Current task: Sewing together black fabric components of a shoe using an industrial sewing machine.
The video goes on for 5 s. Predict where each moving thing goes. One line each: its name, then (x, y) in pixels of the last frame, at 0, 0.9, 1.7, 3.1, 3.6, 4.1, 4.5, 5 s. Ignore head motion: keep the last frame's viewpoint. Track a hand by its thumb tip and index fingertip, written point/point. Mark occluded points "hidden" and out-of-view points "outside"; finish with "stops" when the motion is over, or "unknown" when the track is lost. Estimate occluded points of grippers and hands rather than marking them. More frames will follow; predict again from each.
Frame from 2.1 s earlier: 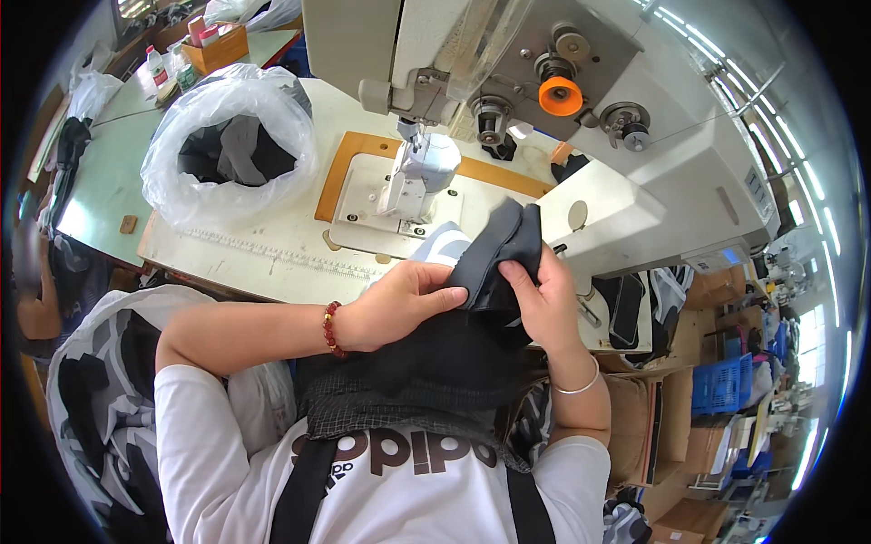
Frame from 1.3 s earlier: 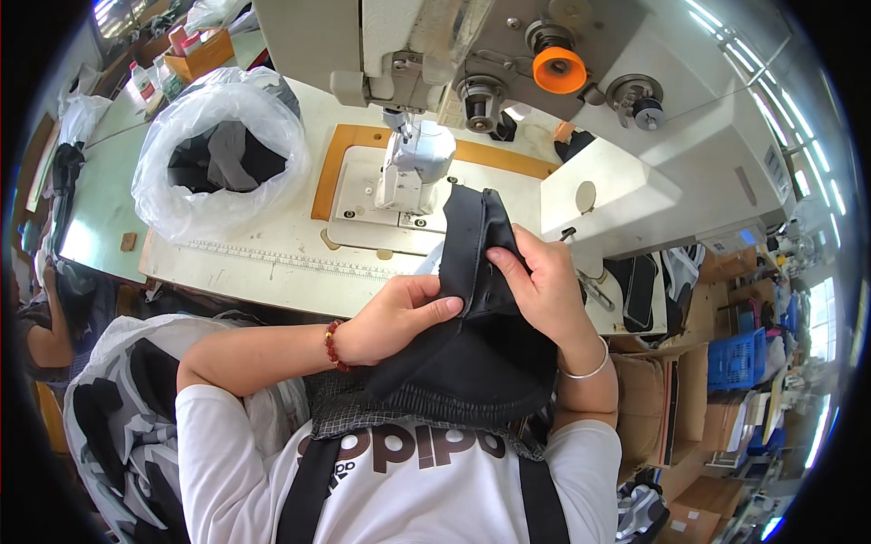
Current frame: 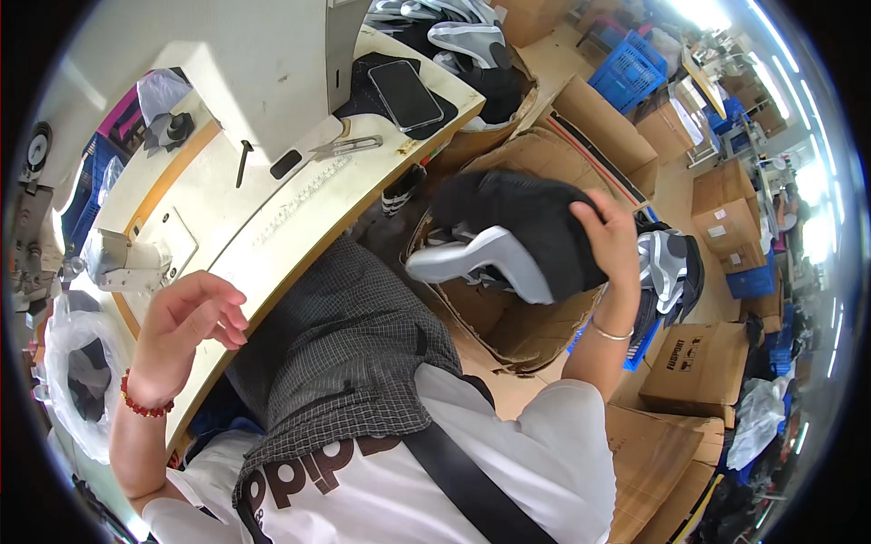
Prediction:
black and grey shoe upper: (514, 237) (498, 256) (482, 267) hidden hidden hidden hidden hidden
black and grey shoe upper: hidden hidden hidden outside outside outside (157, 438) (264, 274)
left hand: (217, 301)/(235, 302) (179, 293)/(223, 287) (109, 490)/(347, 465) outside outside outside (148, 488)/(124, 455) (224, 334)/(202, 297)
right hand: (572, 206)/(574, 203) (533, 256)/(537, 263) (501, 267)/(505, 257) (296, 333)/(269, 335) (267, 403)/(256, 412) (271, 404)/(262, 413) (213, 358)/(179, 354) (321, 222)/(298, 200)

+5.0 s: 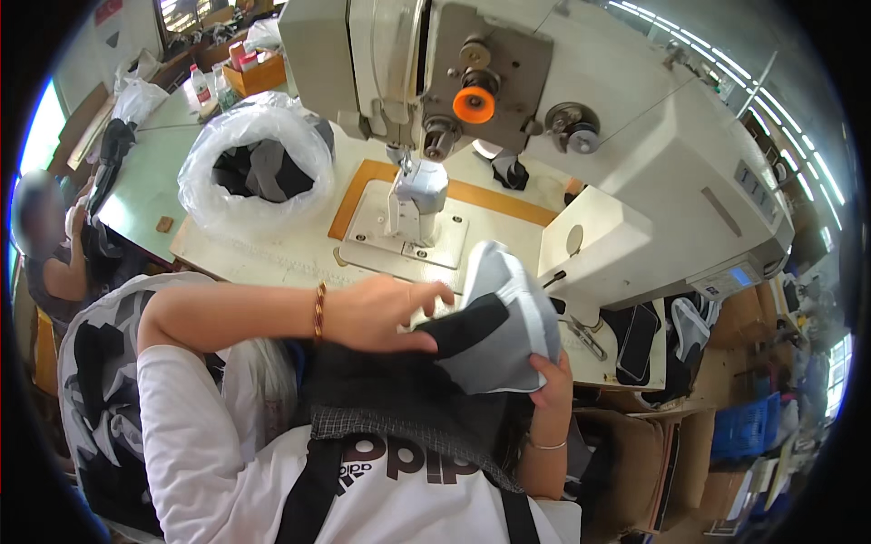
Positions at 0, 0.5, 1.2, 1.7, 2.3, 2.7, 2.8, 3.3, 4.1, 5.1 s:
black and grey shoe upper: (470, 340) (458, 315) (522, 312) (483, 342) (454, 337) (440, 320) (450, 314) (407, 292) (437, 303) (428, 297)
left hand: (422, 344)/(438, 307) (379, 268)/(401, 263) (477, 351)/(473, 342) (513, 349)/(520, 319) (471, 305)/(466, 287) (443, 285)/(437, 276) (449, 273)/(436, 269) (413, 236)/(396, 244) (410, 238)/(405, 251) (274, 184)/(260, 170)
right hand: (531, 359)/(531, 328) (531, 348)/(538, 319) (555, 307)/(561, 292) (537, 291)/(522, 286) (506, 238)/(493, 232) (439, 240)/(443, 230) (444, 232)/(452, 222) (446, 216)/(453, 189) (450, 199)/(440, 188) (450, 202)/(440, 189)

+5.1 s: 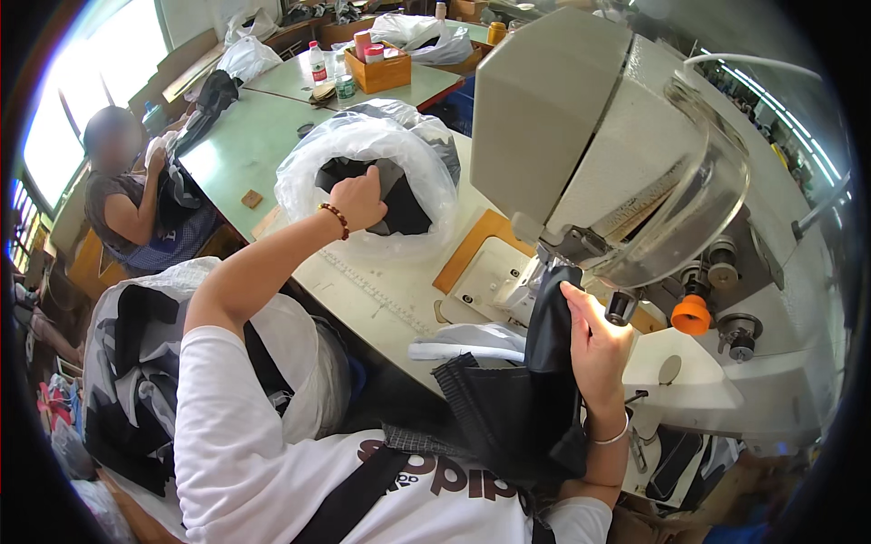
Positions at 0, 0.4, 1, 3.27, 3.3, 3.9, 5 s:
stack of black and grey fabric pieces: (385, 190) (379, 189) (385, 188) (439, 294) (439, 294) (448, 296) (379, 268)
left hand: (383, 203)/(371, 182) (362, 199)/(358, 184) (395, 204)/(379, 194) (428, 289)/(420, 281) (429, 289)/(420, 281) (451, 310)/(426, 289) (398, 231)/(401, 223)

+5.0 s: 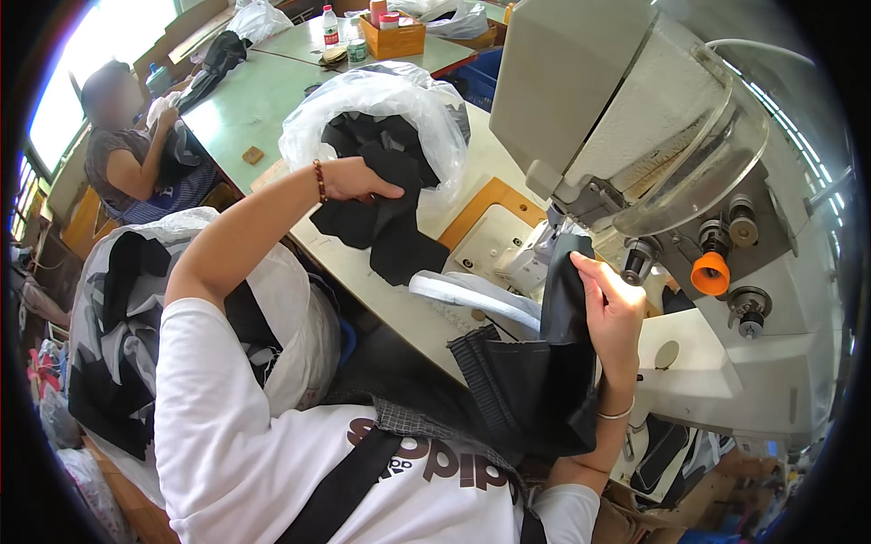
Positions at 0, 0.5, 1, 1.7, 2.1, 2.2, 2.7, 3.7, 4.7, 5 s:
black and grey shoe upper: (533, 364) (533, 364) (528, 365) (522, 364) (517, 361) (517, 360) (517, 358) (514, 358) (510, 344) (501, 350)
stack of black and grey fabric pieces: (384, 218) (402, 224) (427, 247) (461, 252) (474, 256) stops
single black and grey fabric piece: hidden hidden hidden hidden (429, 242) (431, 240) (468, 236) (515, 273) (522, 276) (522, 287)
left hand: (402, 190)/(405, 184) (437, 218)/(442, 228) (452, 243)/(440, 242) (429, 212)/(436, 205) (434, 217)/(444, 212) (436, 214)/(446, 208) (476, 208)/(476, 193) (498, 254)/(524, 270) (522, 271)/(535, 264) (523, 272)/(540, 263)
right hand: (587, 276)/(575, 252) (584, 275)/(577, 256) (582, 277)/(576, 262) (581, 276)/(574, 261) (581, 277)/(571, 261) (581, 276)/(571, 261) (572, 286)/(563, 258) (567, 286)/(557, 259) (554, 293)/(555, 267) (539, 308)/(545, 283)

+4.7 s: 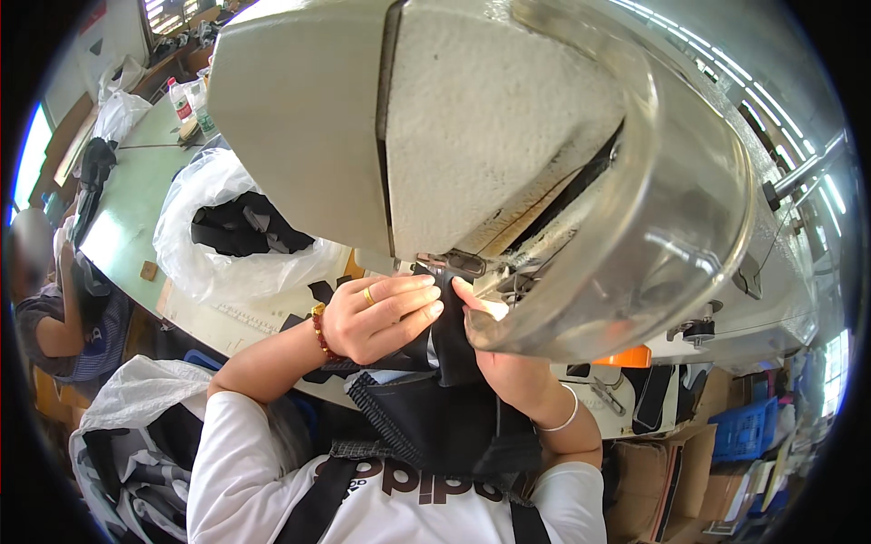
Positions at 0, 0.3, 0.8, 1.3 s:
single black and grey fabric piece: (427, 313) (433, 323) (435, 332) (434, 332)
right hand: (468, 315)/(459, 289) (460, 332)/(456, 307) (467, 328)/(469, 324) (464, 334)/(469, 315)

